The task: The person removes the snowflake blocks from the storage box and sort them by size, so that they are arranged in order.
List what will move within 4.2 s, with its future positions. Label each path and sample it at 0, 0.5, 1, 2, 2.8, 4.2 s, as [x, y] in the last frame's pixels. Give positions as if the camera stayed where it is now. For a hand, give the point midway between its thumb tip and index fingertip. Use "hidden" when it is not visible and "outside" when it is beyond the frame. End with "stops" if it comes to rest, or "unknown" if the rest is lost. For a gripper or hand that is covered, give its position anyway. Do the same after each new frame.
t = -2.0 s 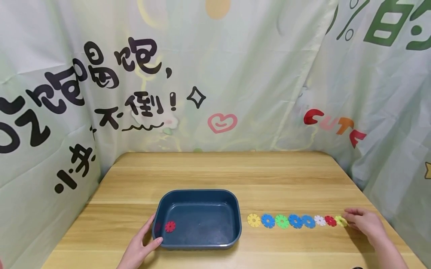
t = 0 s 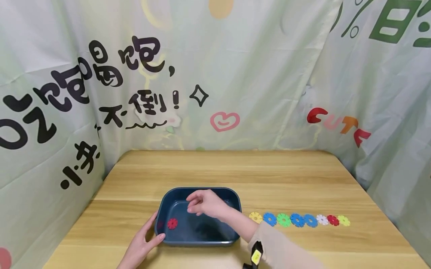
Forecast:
red snowflake block: [172, 223] [172, 223] [172, 223] [172, 225] [180, 213] hidden
right hand: [190, 207] [179, 217] [177, 219] [179, 226] [187, 213] unknown

